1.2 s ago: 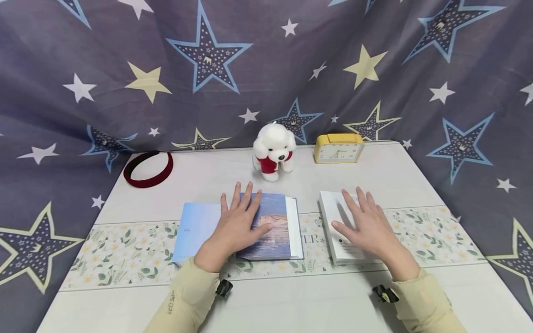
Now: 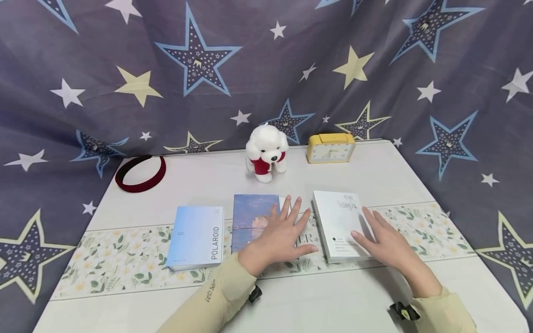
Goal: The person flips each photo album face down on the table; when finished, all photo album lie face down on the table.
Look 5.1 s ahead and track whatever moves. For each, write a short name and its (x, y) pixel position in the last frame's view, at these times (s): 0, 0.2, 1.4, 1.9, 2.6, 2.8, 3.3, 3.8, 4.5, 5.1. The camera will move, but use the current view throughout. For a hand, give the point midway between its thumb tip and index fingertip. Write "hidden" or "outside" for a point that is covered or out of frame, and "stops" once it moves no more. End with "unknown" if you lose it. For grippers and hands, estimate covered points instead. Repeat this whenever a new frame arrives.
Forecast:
white photo album: (343, 225) (343, 225) (343, 225) (344, 224) (340, 220) (335, 219) (326, 217) (321, 216) (319, 218) (323, 215)
right hand: (352, 219) (359, 219) (367, 220) (369, 214) (356, 212) (348, 212) (332, 222) (324, 224) (324, 230) (334, 231)

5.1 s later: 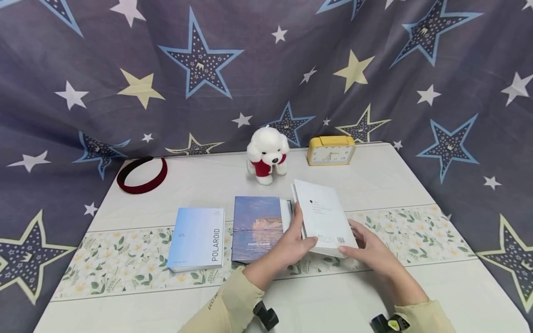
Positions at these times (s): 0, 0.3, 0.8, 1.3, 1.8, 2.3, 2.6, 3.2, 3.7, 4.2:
white photo album: (324, 216) (327, 218) (333, 221) (336, 222) (336, 223) (332, 224) stops
left hand: (301, 217) (303, 222) (309, 231) (314, 236) (314, 239) (314, 247) (303, 239) (260, 231) (256, 234) (255, 233)
right hand: (334, 232) (338, 231) (346, 231) (351, 232) (350, 233) (342, 229) (315, 225) (282, 235) (289, 229) (291, 224)

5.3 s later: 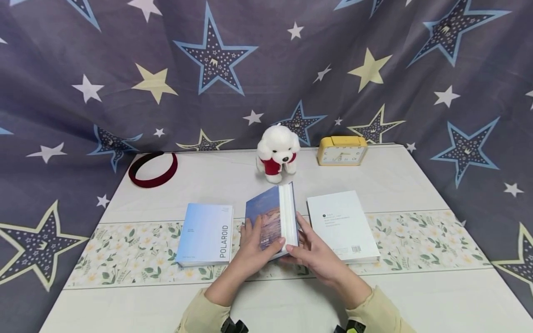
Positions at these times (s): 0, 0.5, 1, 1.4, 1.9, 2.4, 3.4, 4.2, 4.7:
right hand: (285, 227) (283, 228) (281, 228) (277, 228) (271, 232) (271, 237) (279, 238) (284, 236) (287, 236)

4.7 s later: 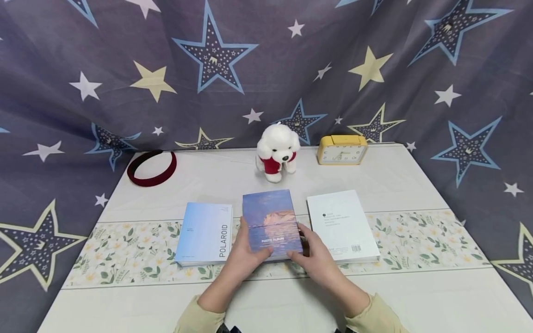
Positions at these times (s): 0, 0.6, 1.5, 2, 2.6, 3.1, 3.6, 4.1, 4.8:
left hand: (251, 230) (252, 236) (200, 228) (193, 231) (190, 230) (193, 227) (205, 226) (206, 220) (199, 219)
right hand: (287, 236) (265, 238) (218, 252) (214, 247) (221, 243) (220, 241) (217, 240) (211, 245) (208, 257)

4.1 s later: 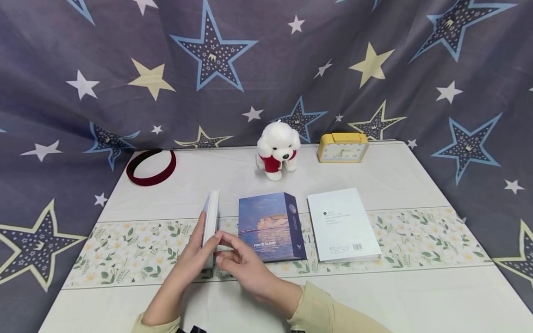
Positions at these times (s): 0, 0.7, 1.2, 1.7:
left hand: (206, 219) (199, 219) (185, 219) (179, 220)
right hand: (211, 244) (209, 256) (209, 258) (217, 255)

